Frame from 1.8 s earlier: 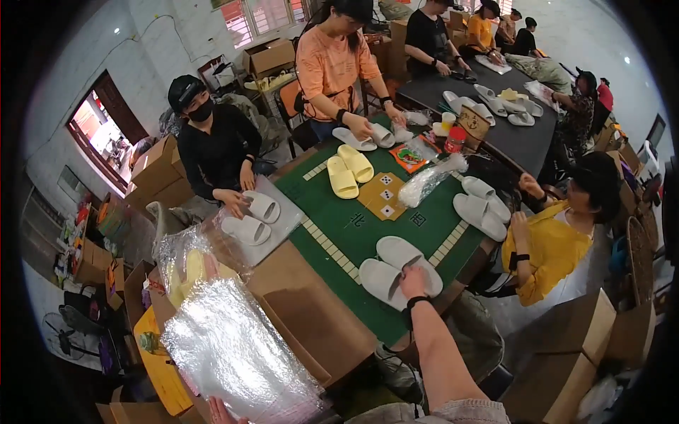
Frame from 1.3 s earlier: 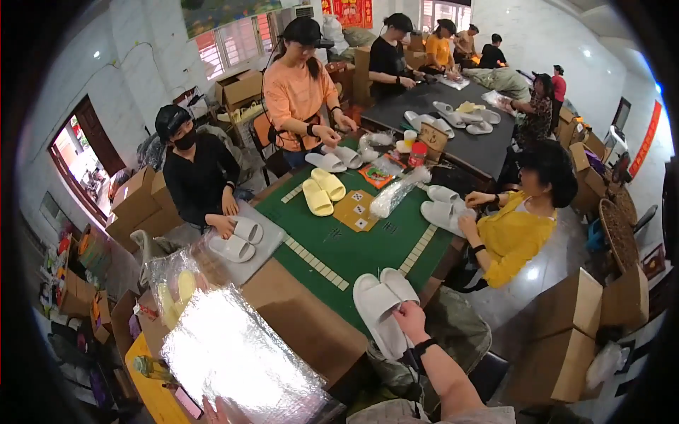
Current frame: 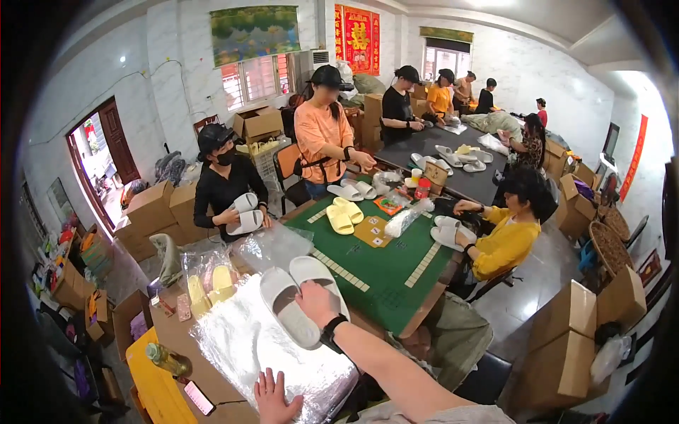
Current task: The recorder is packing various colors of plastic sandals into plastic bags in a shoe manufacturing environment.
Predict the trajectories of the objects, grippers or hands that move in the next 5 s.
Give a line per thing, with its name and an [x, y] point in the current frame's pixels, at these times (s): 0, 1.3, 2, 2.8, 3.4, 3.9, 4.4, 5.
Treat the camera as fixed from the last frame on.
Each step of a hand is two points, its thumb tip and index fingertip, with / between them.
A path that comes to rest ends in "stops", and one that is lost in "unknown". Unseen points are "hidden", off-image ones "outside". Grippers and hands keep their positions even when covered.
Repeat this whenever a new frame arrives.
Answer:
pair of light grey sandals: [303, 300] [358, 319] [369, 336] [349, 362] [301, 356] [275, 349] [273, 340] [274, 337]
left hand: [301, 398]/[280, 374] [305, 390]/[281, 371] [311, 378]/[293, 365] [291, 368]/[289, 361] [316, 377]/[317, 367] [288, 383]/[262, 366] [294, 399]/[274, 373] [273, 410]/[266, 376]
right hand: [298, 295]/[303, 292] [371, 326]/[371, 316] [390, 342]/[386, 330] [365, 367]/[369, 360] [317, 365]/[317, 358] [275, 347]/[283, 343] [275, 340]/[284, 336] [274, 337]/[281, 331]

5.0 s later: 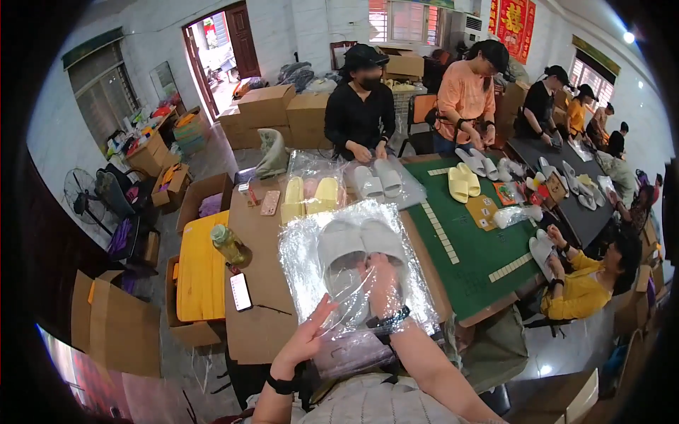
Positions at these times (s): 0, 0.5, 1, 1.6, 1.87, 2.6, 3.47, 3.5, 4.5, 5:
left hand: [320, 337]/[336, 303] [302, 325]/[293, 297] [319, 334]/[298, 302] [322, 345]/[316, 318] [328, 332]/[310, 306] [316, 313]/[312, 302] [328, 330]/[328, 323] [330, 333]/[330, 326] [332, 333]/[338, 314] [346, 345]/[352, 322]
right hand: [362, 267]/[372, 265] [405, 349]/[400, 346] [424, 304]/[432, 299] [426, 314]/[427, 300] [425, 312]/[426, 296] [436, 288]/[436, 283] [426, 307]/[423, 302] [426, 306]/[423, 299] [376, 327]/[372, 307] [370, 332]/[367, 311]

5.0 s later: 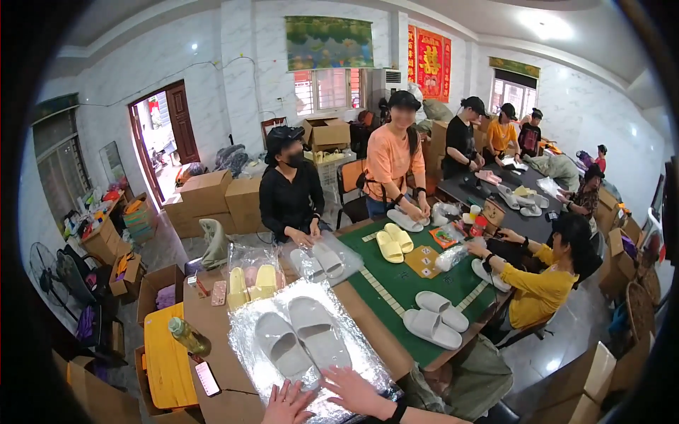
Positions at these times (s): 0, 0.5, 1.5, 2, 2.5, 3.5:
clear plastic bag: [308, 348] [308, 348] [304, 350] [306, 346] [309, 344] [315, 336]
left hand: [311, 413]/[310, 392] [311, 414]/[309, 394] [312, 413]/[306, 391] [313, 414]/[308, 391] [309, 414]/[306, 393] [306, 413]/[292, 385]
right hand: [329, 399]/[320, 381] [352, 391]/[347, 376] [297, 351]/[313, 346] [294, 347]/[306, 342] [295, 339]/[302, 339] [303, 339]/[305, 338]

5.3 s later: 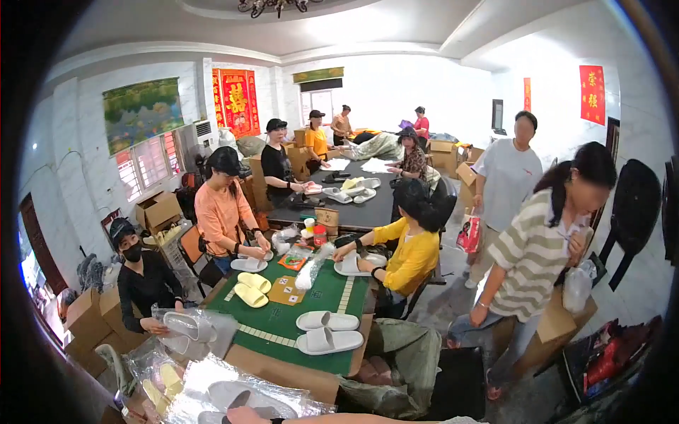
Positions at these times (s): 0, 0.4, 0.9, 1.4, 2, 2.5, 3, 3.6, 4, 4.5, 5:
pair of light grey sandals: [246, 403] [234, 403] [264, 382] [415, 356] hidden hidden hidden hidden hidden hidden hidden
clear plastic bag: [249, 396] [242, 399] [273, 386] [418, 356] hidden hidden hidden hidden hidden hidden hidden
pair of light grey sandals: [328, 332] [328, 332] [328, 332] [328, 332] [328, 330] [331, 348] [307, 361] [288, 423] outside outside outside
right hand: outside [229, 421]/[234, 417] [260, 385]/[265, 383] [406, 350]/[412, 348] [341, 337]/[337, 325] [337, 341]/[341, 340] [329, 349]/[322, 342] [315, 400]/[301, 393] [310, 413]/[297, 408] [317, 422]/[311, 416] outside/[311, 418]

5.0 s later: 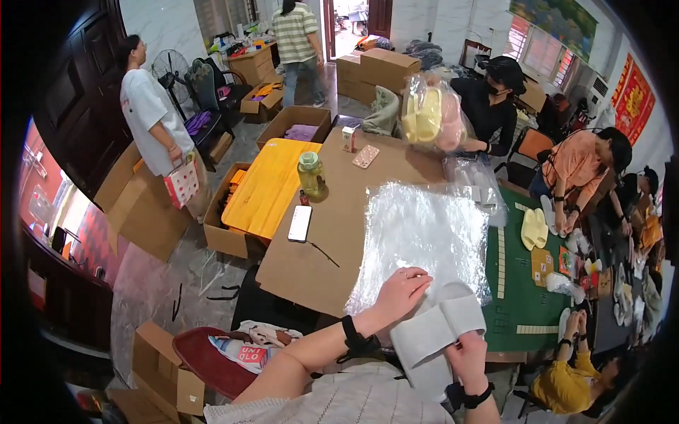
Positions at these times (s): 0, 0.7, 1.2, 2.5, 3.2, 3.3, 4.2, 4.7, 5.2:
pair of light grey sandals: [439, 337] [434, 305] [436, 252] [431, 263] [436, 261] [435, 263] [438, 254] stops
left hand: [427, 285]/[430, 278] [436, 312]/[445, 305] [416, 318]/[426, 312] [364, 302]/[367, 304] [368, 305]/[373, 297] [367, 304]/[372, 296] [371, 288]/[375, 286] [372, 294]/[372, 290] [389, 311]/[404, 288]
right hand: [448, 344]/[454, 341] [438, 314]/[446, 314] [435, 257]/[442, 258] [465, 321]/[459, 321] [470, 326]/[468, 316] [469, 327]/[467, 317] [481, 306]/[480, 303] [472, 310]/[474, 309] [456, 316]/[459, 307]

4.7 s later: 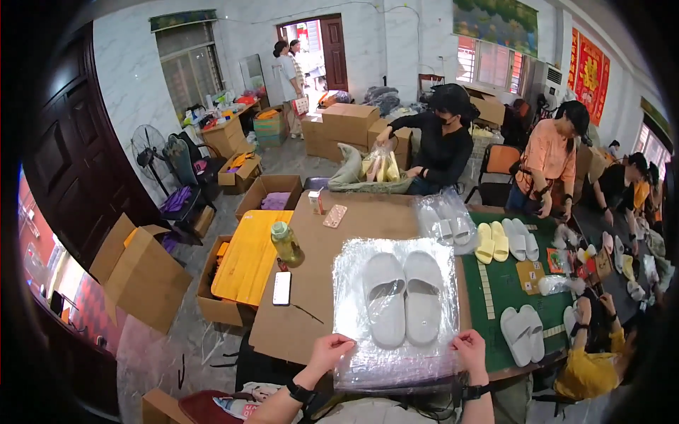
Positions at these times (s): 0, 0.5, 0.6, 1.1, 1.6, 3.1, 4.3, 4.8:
pair of light grey sandals: [403, 298] [400, 298] [400, 298] [400, 298] [396, 297] [423, 292] [447, 314] [501, 423]
clear plastic bag: [396, 313] [395, 313] [395, 313] [395, 313] [394, 311] [403, 301] [439, 323] outside
left hand: [350, 344]/[351, 340] [368, 356]/[377, 334] [372, 365]/[381, 343] [375, 365]/[381, 341] [365, 341]/[359, 317] [381, 348]/[365, 318] [369, 347]/[353, 319] [360, 349]/[352, 319]
right hand: [454, 340]/[456, 338] [434, 349]/[434, 341] [425, 352]/[424, 345] [415, 318]/[420, 311] [387, 295]/[405, 296] [422, 288]/[428, 290] [449, 312]/[456, 316] [504, 414]/[507, 417]

